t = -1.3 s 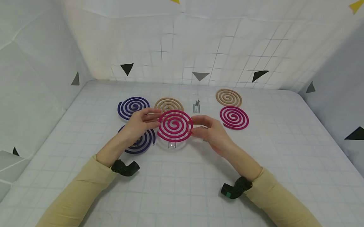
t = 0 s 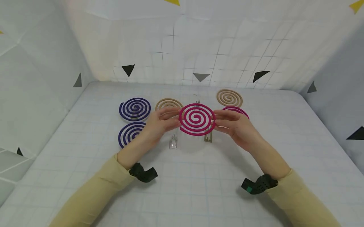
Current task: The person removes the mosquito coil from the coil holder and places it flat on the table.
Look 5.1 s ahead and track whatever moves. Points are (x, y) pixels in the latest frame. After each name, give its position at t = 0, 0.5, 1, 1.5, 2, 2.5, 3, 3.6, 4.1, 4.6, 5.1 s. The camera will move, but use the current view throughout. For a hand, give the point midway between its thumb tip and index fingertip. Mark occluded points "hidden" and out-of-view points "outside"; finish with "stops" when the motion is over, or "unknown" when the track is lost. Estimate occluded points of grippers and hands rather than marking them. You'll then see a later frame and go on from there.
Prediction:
pink mosquito coil: (197, 119) (219, 112) (242, 105) (239, 109) (238, 116) (240, 121) (240, 128) (242, 139) (242, 142) (241, 144) (243, 145)
left hand: (182, 114) (203, 108) (225, 99) (223, 103) (224, 110) (227, 116) (231, 123) (234, 132) (235, 136) stops
right hand: (219, 115) (241, 107) (265, 100) (262, 104) (260, 110) (259, 115) (259, 122) (258, 130) (258, 135) stops

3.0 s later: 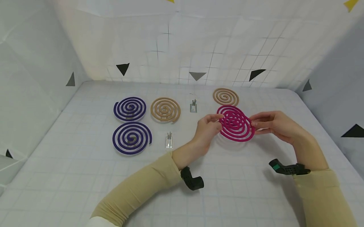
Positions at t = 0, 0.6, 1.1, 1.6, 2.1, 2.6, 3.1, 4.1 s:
pink mosquito coil: (237, 127) (238, 138) (238, 141) (238, 143) (239, 144) (238, 144) stops
left hand: (227, 122) (231, 131) (231, 135) (231, 136) (232, 137) (232, 137) (231, 136) (230, 135)
right hand: (255, 121) (254, 129) (254, 134) (255, 136) (254, 136) (254, 132) stops

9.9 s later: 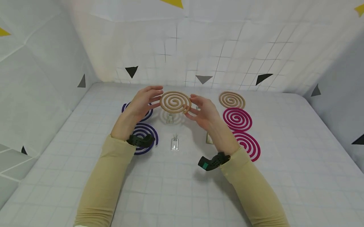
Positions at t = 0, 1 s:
tan mosquito coil: (175, 102) (181, 95)
right hand: (195, 96) (201, 90)

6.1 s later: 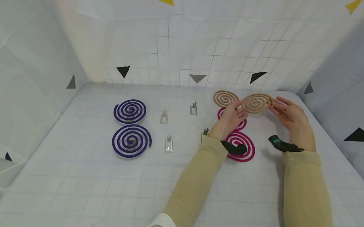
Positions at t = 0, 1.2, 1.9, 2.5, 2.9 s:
left hand: (247, 100) (243, 102) (244, 101) (245, 99) (245, 85)
right hand: (278, 99) (276, 102) (276, 101) (277, 96) (279, 77)

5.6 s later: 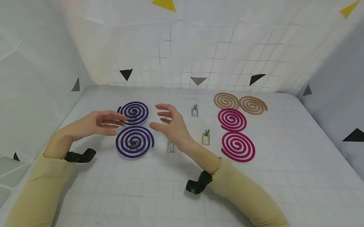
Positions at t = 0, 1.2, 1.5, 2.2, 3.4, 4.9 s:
purple mosquito coil: (135, 141) (135, 141) (135, 141) (134, 140) (134, 136) (195, 110)
left hand: (125, 125) (126, 135) (125, 135) (124, 134) (123, 130) (179, 105)
right hand: (157, 115) (149, 140) (150, 140) (150, 139) (150, 135) (212, 106)

